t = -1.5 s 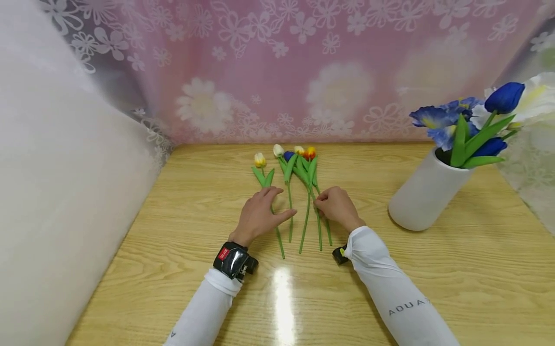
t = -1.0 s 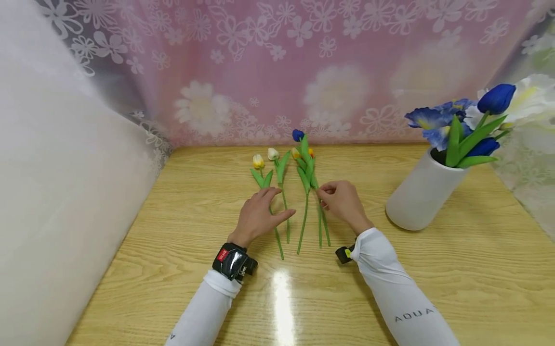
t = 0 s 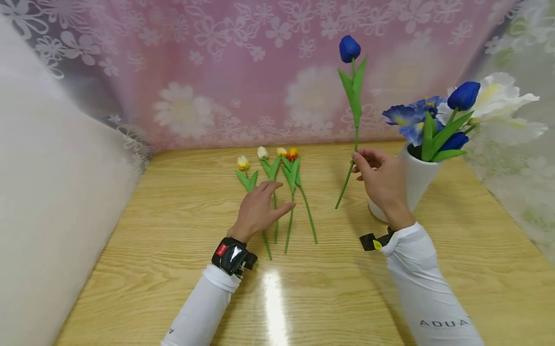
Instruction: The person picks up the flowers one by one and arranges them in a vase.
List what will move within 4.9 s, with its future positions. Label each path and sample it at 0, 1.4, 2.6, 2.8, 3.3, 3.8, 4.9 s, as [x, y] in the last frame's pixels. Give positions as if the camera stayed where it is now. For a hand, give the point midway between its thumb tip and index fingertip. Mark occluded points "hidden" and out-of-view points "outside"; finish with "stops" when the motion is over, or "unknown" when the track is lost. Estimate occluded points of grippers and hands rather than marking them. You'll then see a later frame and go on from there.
blue tulip: [356, 123] [515, 70] [502, 83] [495, 90] [478, 120] [451, 132] [451, 132]
left hand: [292, 194] [301, 194] [304, 197] [303, 197] [302, 198] [295, 199] [273, 200]
right hand: [356, 155] [480, 103] [475, 115] [469, 122] [468, 135] [413, 154] [304, 194]

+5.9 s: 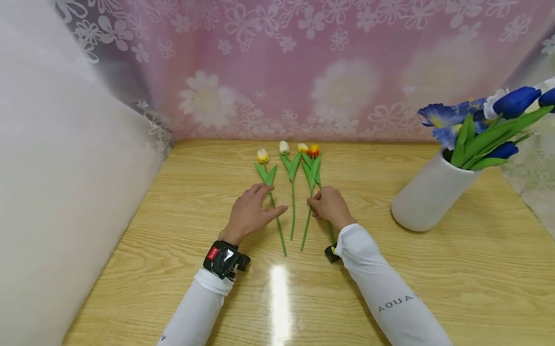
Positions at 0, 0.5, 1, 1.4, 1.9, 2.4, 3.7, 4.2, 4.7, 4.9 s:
orange and yellow tulip: [312, 189] [317, 186] [340, 163] [360, 153] [399, 136] [450, 116] outside [554, 88] [521, 96] [504, 107]
left hand: [284, 197] [285, 198] [291, 197] [297, 198] [305, 197] [313, 199] [326, 201] unknown
right hand: [313, 206] [319, 198] [340, 180] [359, 174] [390, 161] [433, 141] [540, 110] [520, 110] [492, 123] [485, 129]

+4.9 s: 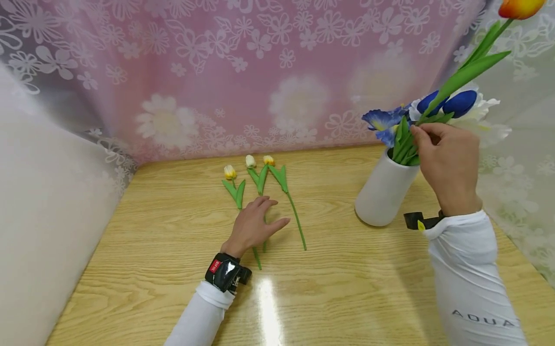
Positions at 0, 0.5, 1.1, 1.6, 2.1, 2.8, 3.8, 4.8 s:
orange and yellow tulip: [430, 109] [393, 143] stops
pale yellow tulip: [287, 194] [287, 194] [287, 194] [287, 194] [287, 194] [287, 194] [297, 186] [402, 112]
left hand: [286, 211] [283, 212] [273, 212] [265, 212] [255, 212] [249, 215] [250, 215] [274, 210]
right hand: [417, 129] [422, 135] [369, 161] [329, 174] [307, 190] [295, 203] [305, 200] [386, 140]

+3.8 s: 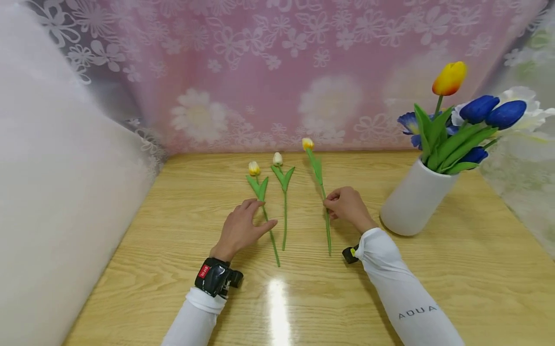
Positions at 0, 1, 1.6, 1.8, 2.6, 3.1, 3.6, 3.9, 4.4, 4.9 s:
pale yellow tulip: [322, 187] [445, 116] [540, 93] [543, 94] [493, 109] [472, 131] [465, 160] stops
left hand: [274, 212] [297, 209] [306, 208] [306, 208] [306, 211] [304, 212] [298, 210] [292, 209] [279, 210] [269, 212]
right hand: [329, 202] [424, 146] [496, 118] [502, 117] [468, 137] [463, 142] [423, 157] [381, 173] [332, 191] [308, 203]

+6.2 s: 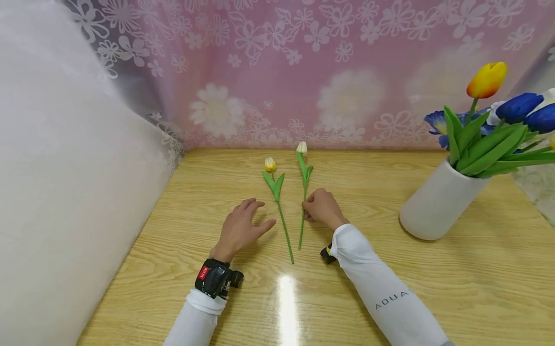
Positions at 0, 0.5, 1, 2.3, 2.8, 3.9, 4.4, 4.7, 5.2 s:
white tulip: [306, 188] [315, 175] [340, 150] [446, 92] [470, 94] [459, 121] [430, 124] [432, 126] [449, 140]
left hand: [273, 212] [279, 211] [291, 208] [307, 201] [309, 204] [310, 206] [308, 206] stops
right hand: [308, 209] [317, 195] [343, 176] [448, 119] [467, 118] [461, 143] [449, 147] [441, 138] [439, 161]

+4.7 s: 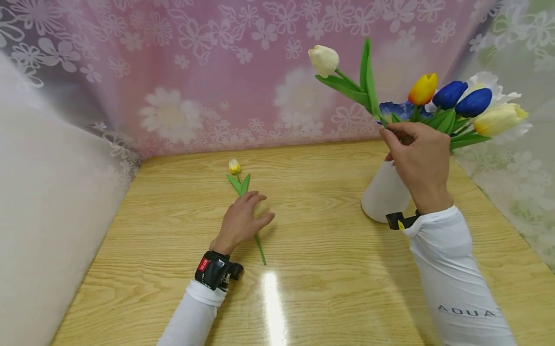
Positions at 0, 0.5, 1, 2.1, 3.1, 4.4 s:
white tulip: [379, 116] [396, 129] stops
pale yellow tulip: [244, 200] [244, 200] [244, 200] [244, 200] [255, 185] [343, 108]
left hand: [274, 206] [271, 205] [262, 205] [234, 212] [234, 213] [258, 204]
right hand: [388, 128] [389, 150] [325, 183] [256, 215] [269, 201] [362, 125]

